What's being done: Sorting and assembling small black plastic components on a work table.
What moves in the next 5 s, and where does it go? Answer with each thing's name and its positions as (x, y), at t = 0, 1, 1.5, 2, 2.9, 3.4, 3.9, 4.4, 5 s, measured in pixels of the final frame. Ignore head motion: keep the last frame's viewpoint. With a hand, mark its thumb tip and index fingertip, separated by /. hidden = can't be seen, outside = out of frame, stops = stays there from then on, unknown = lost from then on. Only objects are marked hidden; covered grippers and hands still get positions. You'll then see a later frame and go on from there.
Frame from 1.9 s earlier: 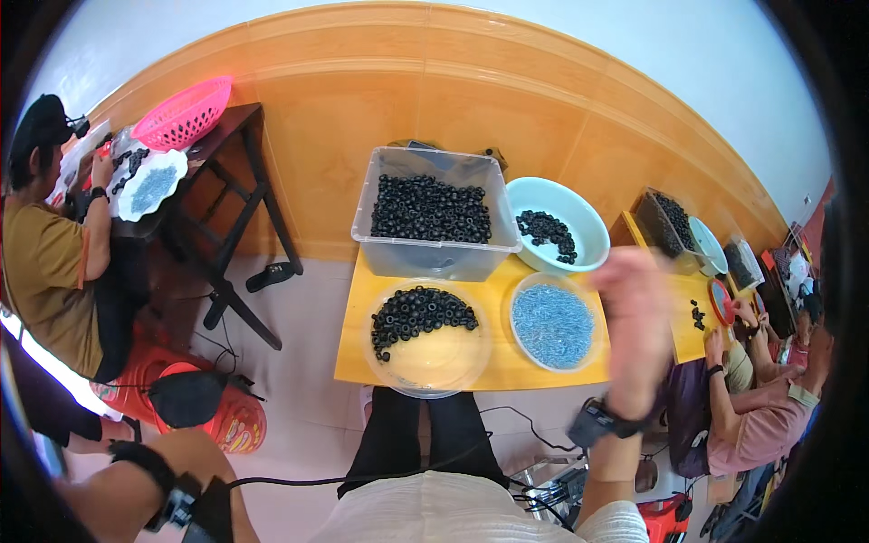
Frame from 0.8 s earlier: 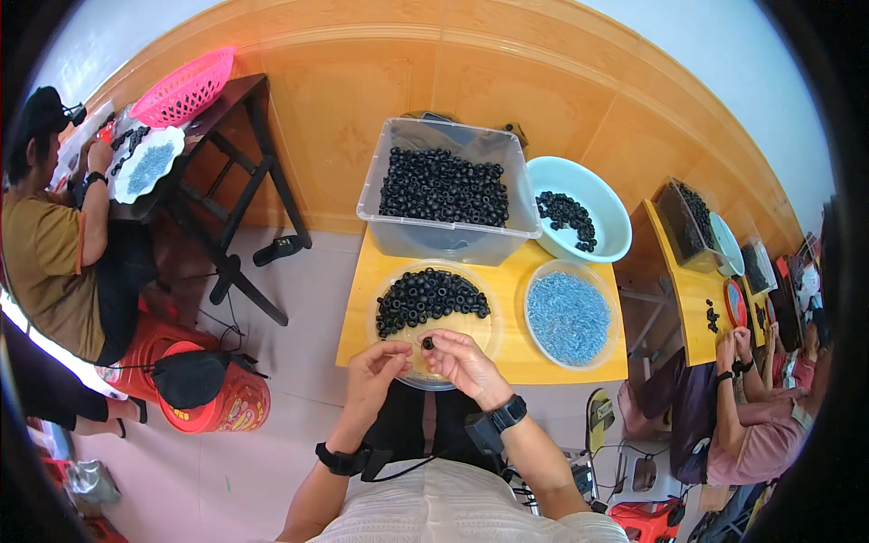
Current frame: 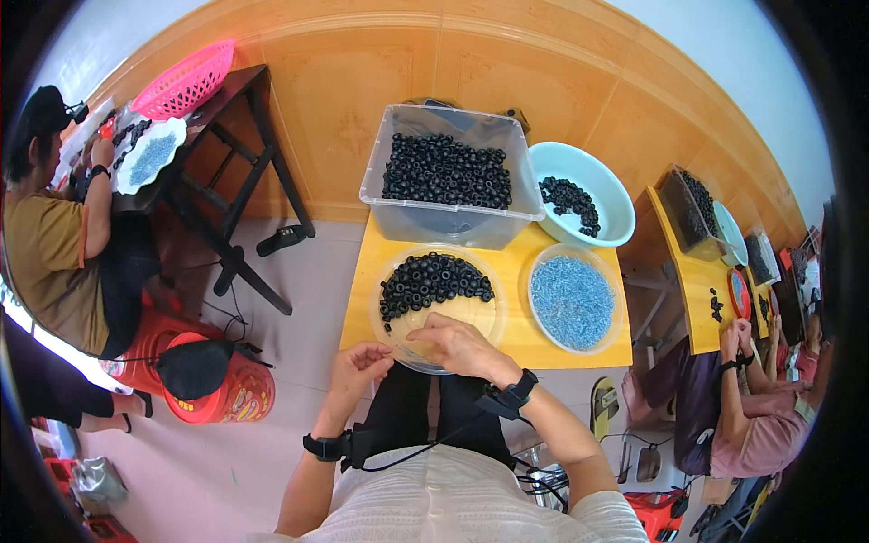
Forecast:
right hand: (432, 350)/(413, 336) (443, 360)/(426, 353) (437, 359)/(419, 355) (467, 331)/(457, 323) (457, 328)/(453, 315) (459, 331)/(448, 321) (464, 327)/(457, 321) (467, 324)/(463, 321) (462, 329)/(458, 321)

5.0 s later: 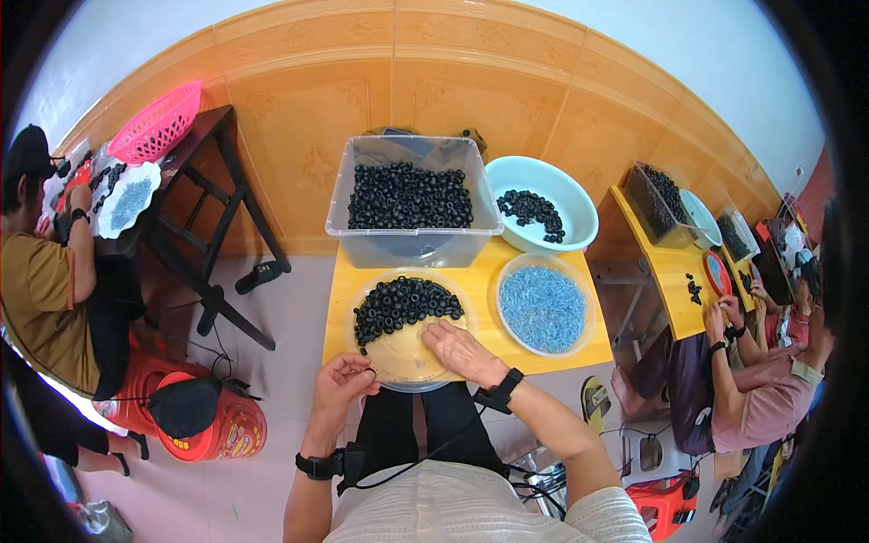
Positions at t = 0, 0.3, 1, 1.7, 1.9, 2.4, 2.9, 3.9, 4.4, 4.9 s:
small black plastic wheel: (371, 371) (383, 364) (403, 367) (380, 364) (377, 366) (376, 370) (387, 362) (399, 365) (403, 367) (399, 360)
small black plastic wheel: hidden hidden hidden hidden hidden hidden (431, 336) (406, 364) (409, 368) (409, 356)
left hand: (369, 373)/(366, 362) (382, 367)/(380, 358) (405, 372)/(400, 362) (379, 368)/(374, 357) (376, 370)/(371, 359) (375, 375)/(371, 365) (385, 369)/(381, 357) (399, 372)/(393, 358) (407, 374)/(398, 360) (406, 365)/(397, 355)
right hand: (436, 347)/(431, 340) (437, 347)/(431, 340) (417, 369)/(413, 362) (463, 315)/(459, 309) (455, 317)/(450, 310) (444, 328)/(442, 323) (437, 336)/(428, 330) (417, 364)/(408, 352) (419, 367)/(410, 358) (416, 355)/(413, 345)

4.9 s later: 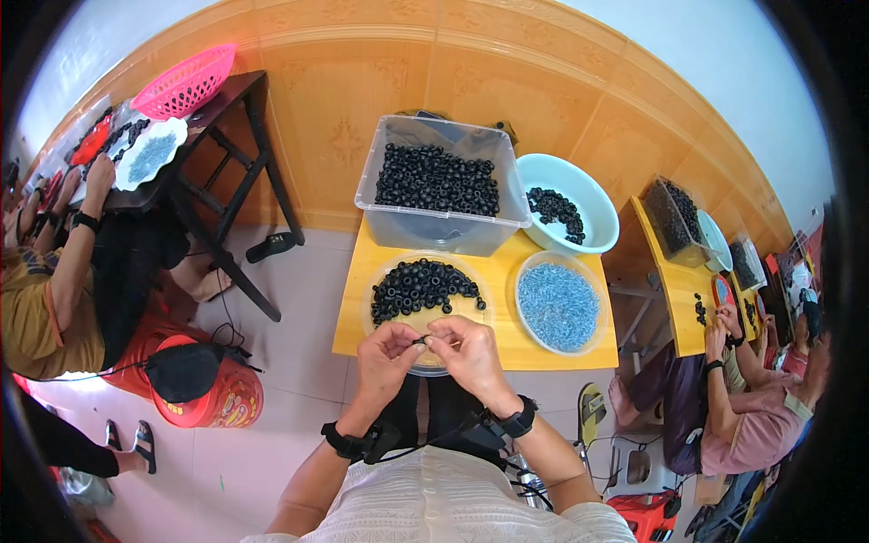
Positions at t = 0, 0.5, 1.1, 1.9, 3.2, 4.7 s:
small black plastic wheel: (417, 341) (417, 338) (423, 339) (443, 323) hidden hidden
small black plastic wheel: hidden hidden hidden hidden (425, 333) (393, 347)
left hand: (423, 347)/(415, 336) (422, 345)/(410, 335) (419, 340)/(425, 345) (424, 333)/(432, 340) (398, 344)/(403, 338) (391, 350)/(393, 347)
right hand: (434, 338)/(432, 327) (423, 348)/(428, 336) (431, 347)/(435, 340) (446, 331)/(451, 317) (431, 336)/(434, 325) (442, 346)/(439, 341)

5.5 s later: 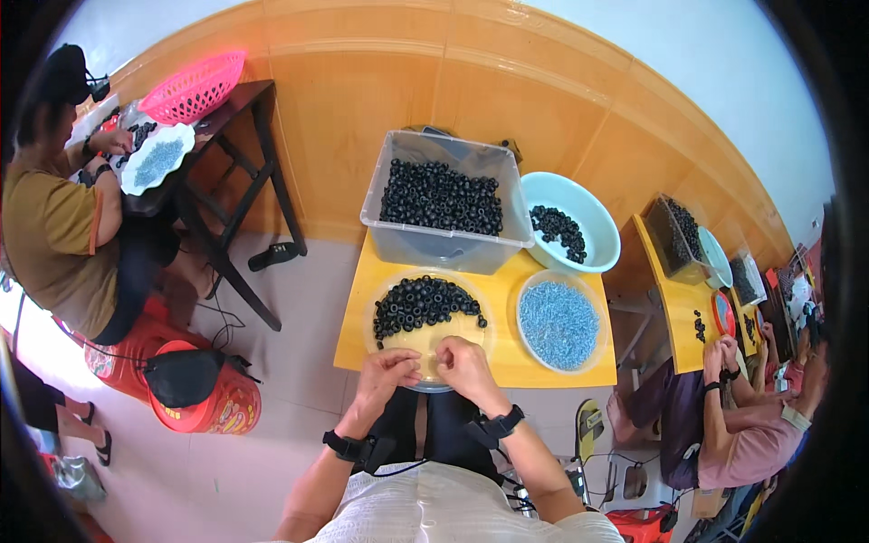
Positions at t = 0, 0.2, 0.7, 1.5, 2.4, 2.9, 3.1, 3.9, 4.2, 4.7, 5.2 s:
left hand: (413, 360)/(416, 354) (429, 361)/(432, 356) (430, 358)/(433, 352) (430, 347)/(432, 360) (432, 353)/(435, 358) (427, 357)/(429, 359) (424, 356)/(426, 361) (403, 349)/(416, 350) (404, 351)/(419, 350) (410, 359)/(419, 350) (415, 365)/(418, 354)

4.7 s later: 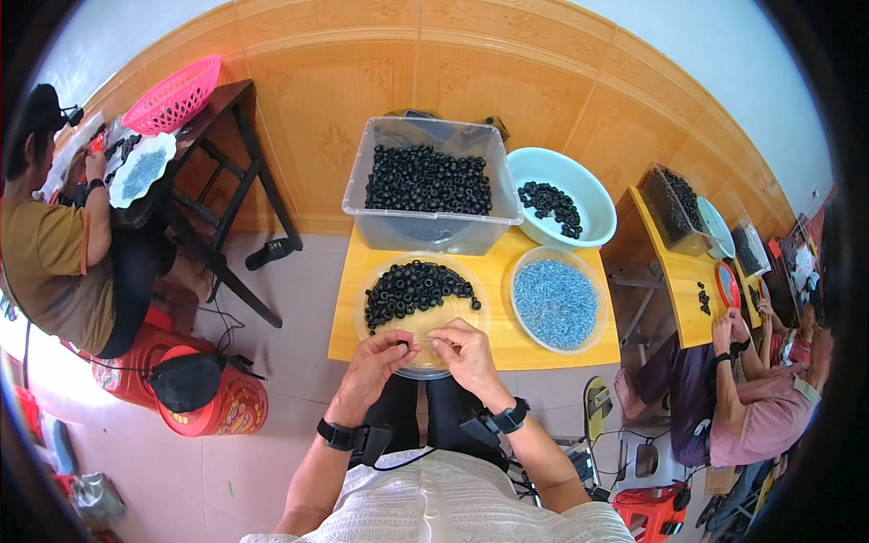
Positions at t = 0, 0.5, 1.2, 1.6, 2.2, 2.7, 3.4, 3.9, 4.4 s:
small black plastic wheel: hidden hidden hidden hidden hidden hidden (451, 320) (423, 343) (418, 350)
left hand: (402, 347)/(411, 337) (409, 353)/(411, 341) (403, 347)/(410, 338) (403, 345)/(410, 335) (391, 347)/(393, 335) unknown
right hand: (436, 343)/(431, 335) (423, 352)/(423, 347) (420, 355)/(414, 344) (422, 352)/(415, 341) (464, 309)/(460, 303) (445, 306)/(443, 300) (457, 323)/(450, 314) (432, 346)/(423, 331) (429, 350)/(417, 335)

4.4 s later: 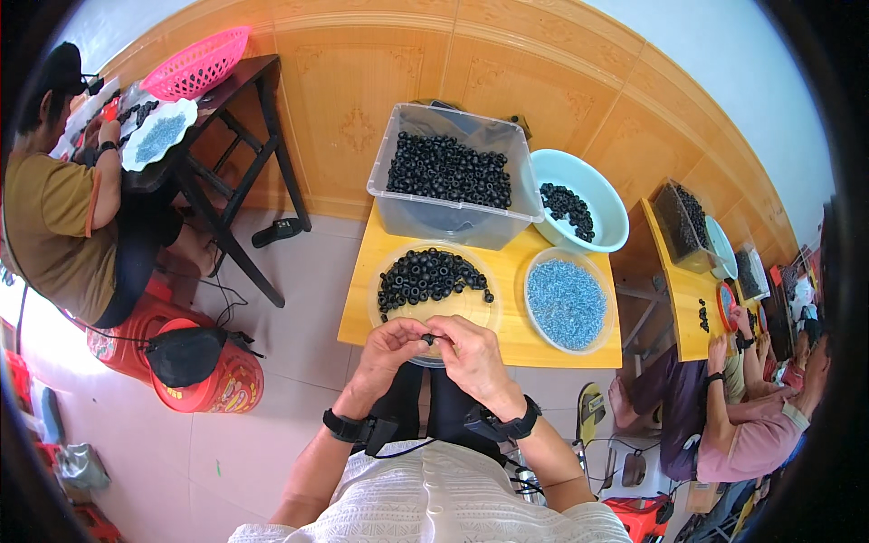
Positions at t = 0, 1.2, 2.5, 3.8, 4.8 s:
left hand: (425, 345)/(425, 329) (427, 342)/(426, 330) (416, 325)/(416, 320) (402, 326)/(412, 330) (411, 334)/(415, 330)
right hand: (443, 338)/(434, 322) (447, 332)/(439, 309) (427, 337)/(430, 317) (577, 221)/(584, 204) (444, 326)/(441, 318)

